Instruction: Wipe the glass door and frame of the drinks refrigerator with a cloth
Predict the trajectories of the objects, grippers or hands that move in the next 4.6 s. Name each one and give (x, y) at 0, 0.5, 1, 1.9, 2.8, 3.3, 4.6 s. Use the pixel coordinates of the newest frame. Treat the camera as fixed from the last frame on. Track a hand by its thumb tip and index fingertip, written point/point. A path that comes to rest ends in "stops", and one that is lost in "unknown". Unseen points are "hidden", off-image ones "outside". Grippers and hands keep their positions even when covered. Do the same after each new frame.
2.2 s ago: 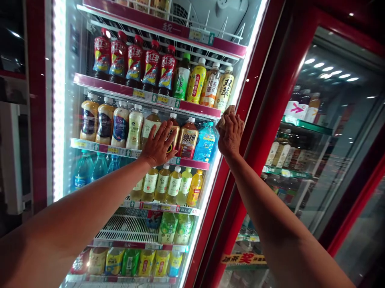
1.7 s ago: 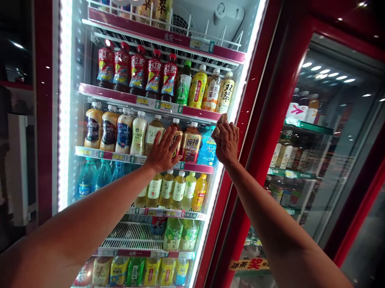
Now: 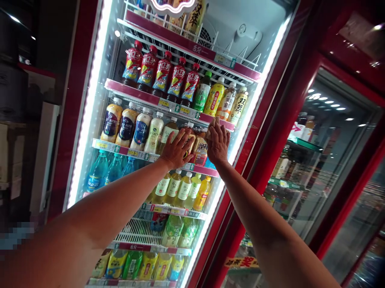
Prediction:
small beige cloth: (212, 129) (203, 127) (195, 126) (181, 120) (171, 113) (163, 110) (146, 101)
left hand: (191, 155)/(195, 137) (162, 136)/(168, 121) (160, 139)/(165, 122) (158, 139)/(160, 118) (157, 137)/(157, 116) (155, 135)/(156, 116) (112, 118)/(119, 102)
right hand: (210, 139)/(209, 126) (200, 137)/(201, 124) (192, 136)/(192, 122) (178, 131)/(178, 117) (168, 126)/(168, 112) (160, 125)/(158, 109) (143, 115)/(141, 100)

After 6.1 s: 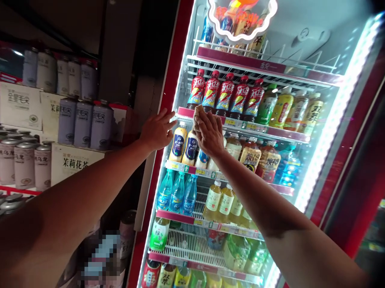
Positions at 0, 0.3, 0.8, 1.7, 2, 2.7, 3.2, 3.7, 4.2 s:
small beige cloth: (199, 117) (192, 119) (184, 119) (171, 117) (168, 113) (170, 105) (183, 106) (191, 110) (201, 113)
left hand: (170, 130)/(177, 122) (167, 135)/(171, 113) (165, 137)/(171, 113) (165, 132)/(166, 107) (166, 130)/(161, 102) (164, 132)/(160, 102) (165, 135)/(172, 113) (175, 133)/(171, 116) (195, 128)/(190, 108)
right hand: (196, 131)/(194, 115) (189, 134)/(186, 120) (181, 133)/(179, 120) (170, 132)/(166, 118) (167, 129)/(162, 115) (169, 121)/(166, 108) (181, 122)/(179, 108) (192, 125)/(187, 112) (201, 128)/(195, 114)

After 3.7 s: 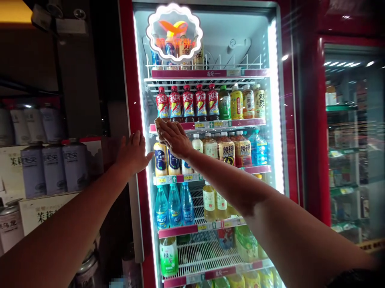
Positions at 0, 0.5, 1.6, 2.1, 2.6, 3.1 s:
small beige cloth: (159, 126) (168, 126) (197, 125) (211, 120) (220, 121) (230, 120)
left hand: (151, 151)/(144, 136) (168, 141)/(158, 125) (171, 144)/(158, 125) stops
right hand: (164, 139)/(157, 129) (173, 139)/(164, 129) (202, 137)/(194, 125) (214, 131)/(208, 120) (222, 132)/(217, 120) (231, 129)/(227, 117)

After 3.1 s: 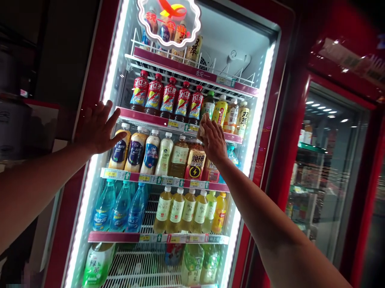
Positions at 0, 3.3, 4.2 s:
small beige cloth: (203, 126) hidden (255, 135)
left hand: (125, 134)/(119, 109) (202, 154)/(203, 133) (201, 152)/(212, 136)

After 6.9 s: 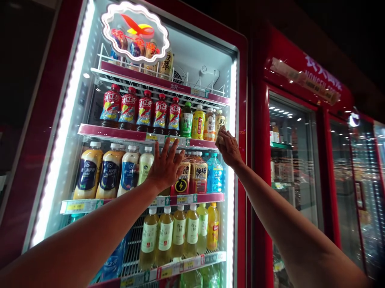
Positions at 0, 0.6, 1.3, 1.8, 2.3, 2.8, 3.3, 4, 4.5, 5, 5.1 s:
small beige cloth: (221, 135) (212, 134) (204, 132) (196, 129) (189, 128) (179, 127) (172, 128) (161, 123) (155, 120) (145, 120) (144, 121)
left hand: (184, 167)/(184, 152) (183, 167)/(184, 153) (143, 150)/(144, 129) (143, 151)/(143, 130) (143, 152)/(142, 131) (139, 150)/(140, 134) (132, 148)/(138, 134) (123, 150)/(130, 137) (93, 143)/(94, 121) (78, 148)/(85, 124) (78, 148)/(84, 123)
right hand: (220, 142)/(217, 133) (208, 142)/(207, 132) (201, 141)/(199, 131) (193, 138)/(193, 127) (187, 136)/(185, 126) (178, 137)/(175, 125) (172, 138)/(168, 126) (160, 133)/(155, 120) (154, 130)/(149, 118) (144, 131)/(139, 117) (144, 132)/(138, 118)

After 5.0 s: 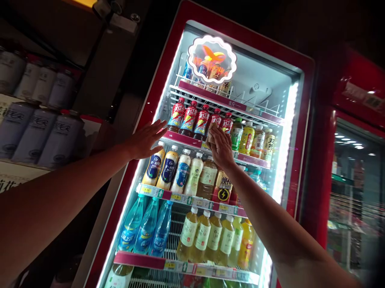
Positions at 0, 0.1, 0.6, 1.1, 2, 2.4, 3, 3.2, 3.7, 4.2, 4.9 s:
small beige cloth: (212, 132) (212, 133) (205, 130) (200, 127) (188, 124) (184, 121) (177, 122) (173, 125) (167, 121) (157, 117) (150, 108)
left hand: (162, 146)/(170, 129) (162, 146)/(169, 129) (162, 144)/(162, 125) (161, 143)/(160, 124) (155, 140)/(158, 127) (154, 139)/(157, 123) (152, 138)/(153, 122) (152, 138)/(154, 123) (148, 136)/(153, 125) (142, 133)/(149, 128) (147, 114)/(144, 98)
right hand: (210, 142)/(207, 129) (209, 142)/(207, 129) (202, 139)/(200, 126) (198, 137)/(195, 125) (186, 134)/(183, 122) (182, 131)/(178, 119) (175, 132)/(171, 121) (171, 134)/(166, 124) (165, 130)/(161, 120) (153, 128)/(150, 116) (146, 123)/(143, 110)

